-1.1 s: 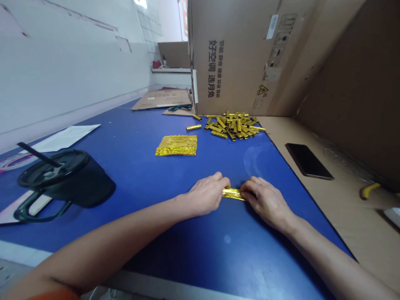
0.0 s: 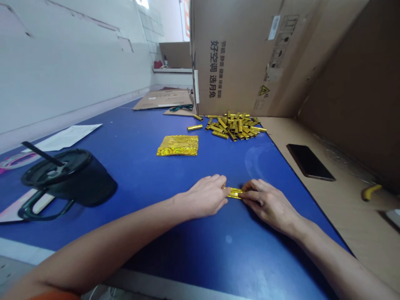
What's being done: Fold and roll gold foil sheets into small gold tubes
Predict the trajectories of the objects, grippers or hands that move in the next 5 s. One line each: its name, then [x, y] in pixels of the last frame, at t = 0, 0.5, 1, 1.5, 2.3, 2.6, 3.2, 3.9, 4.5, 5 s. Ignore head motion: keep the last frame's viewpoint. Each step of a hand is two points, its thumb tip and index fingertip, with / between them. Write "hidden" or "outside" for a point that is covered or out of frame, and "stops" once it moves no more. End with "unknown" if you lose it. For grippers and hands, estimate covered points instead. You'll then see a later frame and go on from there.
folded gold foil sheet: [234, 193] [234, 191] [234, 192] [235, 194] [242, 196] [244, 197] [244, 197] [242, 193] stops
left hand: [226, 199]/[227, 195] [225, 190]/[230, 192] [228, 193]/[227, 189] [229, 194]/[231, 193] [243, 225]/[245, 207] [246, 234]/[245, 206] [242, 244]/[246, 208] [244, 242]/[247, 203] [237, 249]/[248, 208] [241, 250]/[245, 210]
right hand: [246, 199]/[239, 199] [247, 190]/[245, 194] [247, 191]/[246, 196] [247, 197]/[242, 201] [253, 195]/[248, 192] [251, 194]/[250, 180] [249, 188]/[249, 175] [240, 185]/[245, 163] unknown

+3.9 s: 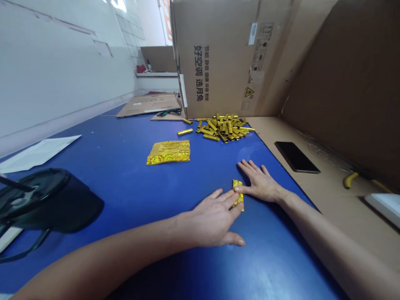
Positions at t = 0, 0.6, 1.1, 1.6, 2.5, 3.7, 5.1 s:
folded gold foil sheet: [238, 195] [238, 195] [239, 195] [239, 196] [238, 195] [238, 195] [232, 189]
left hand: [246, 246]/[245, 205] [240, 254]/[246, 210] [244, 256]/[244, 212] [242, 256]/[245, 211] [256, 268]/[246, 213] [262, 276]/[253, 213] [241, 225]/[233, 197]

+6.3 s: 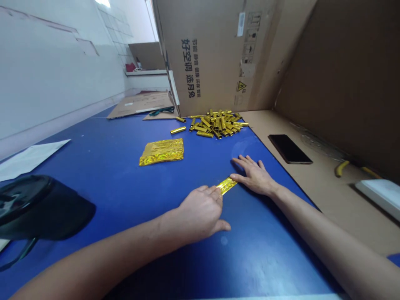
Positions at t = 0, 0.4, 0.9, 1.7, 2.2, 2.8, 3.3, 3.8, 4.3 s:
folded gold foil sheet: [226, 185] [222, 187] [220, 185] [221, 183] [216, 178] [216, 168] [218, 166] [218, 170] [235, 175]
left hand: [229, 228]/[219, 203] [215, 206]/[211, 200] [215, 194]/[212, 192] [213, 190]/[211, 187] [210, 177]/[210, 178] [225, 178]/[221, 173] [229, 174]/[224, 172] [218, 163]/[213, 165] [233, 184]/[227, 185]
right hand: [232, 175]/[232, 161] [231, 189]/[229, 187] [230, 182]/[229, 186] [229, 182]/[228, 179] [224, 184]/[226, 184] [224, 179]/[231, 190] [224, 180]/[229, 189] [224, 180]/[232, 190] [240, 160]/[243, 170]

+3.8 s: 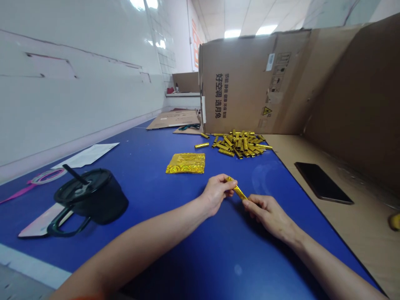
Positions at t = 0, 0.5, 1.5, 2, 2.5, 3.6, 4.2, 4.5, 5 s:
folded gold foil sheet: [238, 190] [255, 198] [255, 203] [237, 190] [238, 192] [236, 190] [240, 188] [253, 193] [262, 198]
left hand: [239, 183]/[233, 183] [253, 208]/[246, 207] [254, 209]/[245, 207] [251, 197]/[243, 198] [239, 179]/[234, 186] [247, 194]/[241, 194] [236, 180]/[230, 185] [248, 201]/[241, 202] [254, 207]/[248, 208]
right hand: [243, 201]/[251, 214] [262, 184]/[264, 195] [258, 185]/[269, 204] [242, 203]/[251, 220] [242, 202]/[255, 219] [245, 197]/[252, 208] [250, 192]/[255, 205] [263, 182]/[268, 199] [251, 192]/[262, 210]

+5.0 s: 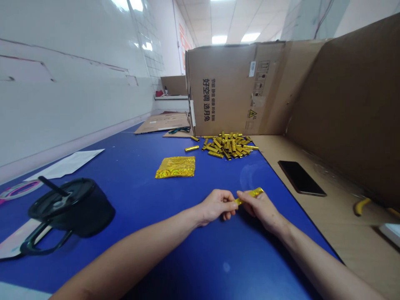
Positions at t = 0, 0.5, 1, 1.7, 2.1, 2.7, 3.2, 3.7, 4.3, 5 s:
folded gold foil sheet: [248, 197] [228, 194] [228, 192] [227, 191] [223, 192] [227, 191] [227, 192] [228, 192] [228, 192] [239, 199]
left hand: [240, 207]/[236, 208] [225, 183]/[221, 188] [228, 185]/[222, 187] [220, 187]/[223, 185] [235, 195]/[230, 197] [222, 179]/[223, 186] [226, 188]/[224, 182] [231, 187]/[229, 193] [220, 181]/[225, 187] [242, 214]/[234, 216]
right hand: [237, 192]/[248, 208] [233, 202]/[240, 215] [234, 200]/[239, 213] [237, 193]/[239, 206] [232, 199]/[237, 211] [237, 196]/[241, 209] [233, 199]/[236, 212] [232, 198]/[235, 209] [235, 197]/[235, 204] [247, 183]/[251, 197]

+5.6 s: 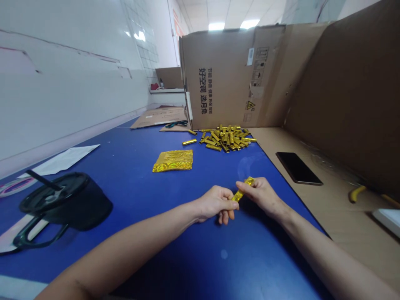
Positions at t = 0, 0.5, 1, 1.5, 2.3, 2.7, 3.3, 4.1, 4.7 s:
folded gold foil sheet: [242, 191] [239, 188] [232, 197] [233, 195] [235, 198] [231, 191] [237, 195] [231, 187] [233, 187]
left hand: [242, 205]/[235, 207] [236, 191]/[233, 200] [238, 194]/[237, 202] [237, 191]/[236, 201] [238, 192]/[232, 190] [235, 188]/[232, 191] [228, 184]/[225, 186] [224, 181]/[222, 182] [223, 181]/[220, 176]
right hand: [234, 185]/[249, 198] [245, 174]/[252, 189] [238, 180]/[248, 195] [233, 183]/[238, 202] [239, 177]/[251, 194] [240, 177]/[240, 191] [234, 182]/[241, 193] [236, 183]/[241, 194] [238, 179]/[243, 189]

